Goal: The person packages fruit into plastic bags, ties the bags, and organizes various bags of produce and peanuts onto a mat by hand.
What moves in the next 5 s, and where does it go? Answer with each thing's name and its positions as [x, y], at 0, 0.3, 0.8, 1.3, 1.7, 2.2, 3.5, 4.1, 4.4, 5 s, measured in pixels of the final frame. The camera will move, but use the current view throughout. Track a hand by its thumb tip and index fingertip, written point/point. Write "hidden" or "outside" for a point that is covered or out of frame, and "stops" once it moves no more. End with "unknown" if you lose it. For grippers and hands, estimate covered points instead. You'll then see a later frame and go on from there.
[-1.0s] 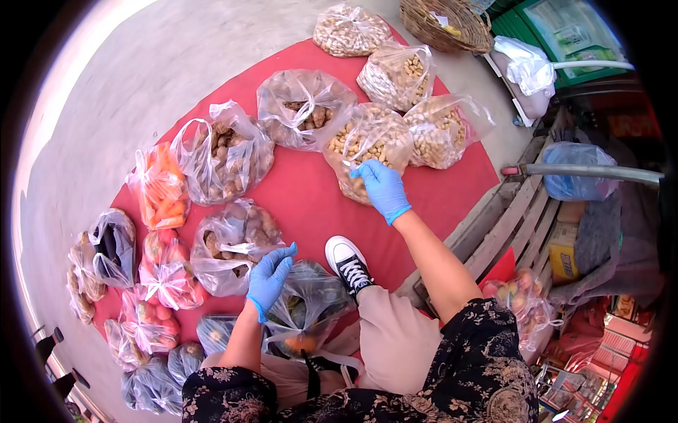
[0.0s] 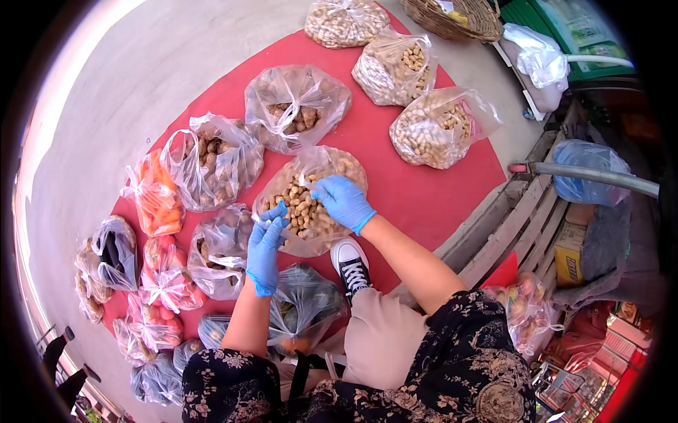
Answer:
clear plastic bag of pale peanuts: [436, 128] [436, 128] [442, 125] [400, 142] stops
left hand: [276, 218]/[282, 210] [320, 184]/[327, 180] [316, 187]/[325, 185] [316, 199]/[322, 193] [283, 251]/[280, 233] [243, 298]/[236, 281] [209, 313]/[204, 300] [223, 357]/[215, 318] outside/[313, 346] [654, 165]/[622, 147]
right hand: [316, 199]/[318, 192] [340, 190]/[342, 176] [411, 129]/[416, 130] [334, 145]/[340, 145] [265, 228]/[267, 219] [245, 274]/[250, 261] [208, 292]/[206, 283] [190, 329]/[174, 283] [472, 394]/[463, 266] unknown

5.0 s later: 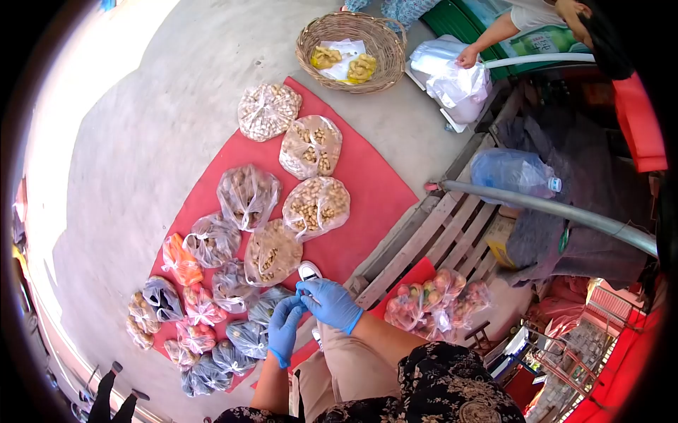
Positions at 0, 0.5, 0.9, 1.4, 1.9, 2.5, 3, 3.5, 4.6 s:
left hand: [297, 310]/[299, 299] [302, 318]/[303, 307] [309, 344]/[309, 330] [302, 314]/[306, 301] [344, 255]/[344, 247] [291, 247]/[293, 235] [369, 134]/[368, 132] [395, 70]/[388, 75] [349, 98]/[348, 101]
right hand: [304, 298]/[301, 287] [307, 309]/[303, 296] [333, 333]/[330, 317] [388, 278]/[383, 264] [424, 162]/[417, 155] [383, 179]/[377, 170] [424, 76]/[417, 73] [410, 84]/[409, 76] [372, 107]/[372, 104]

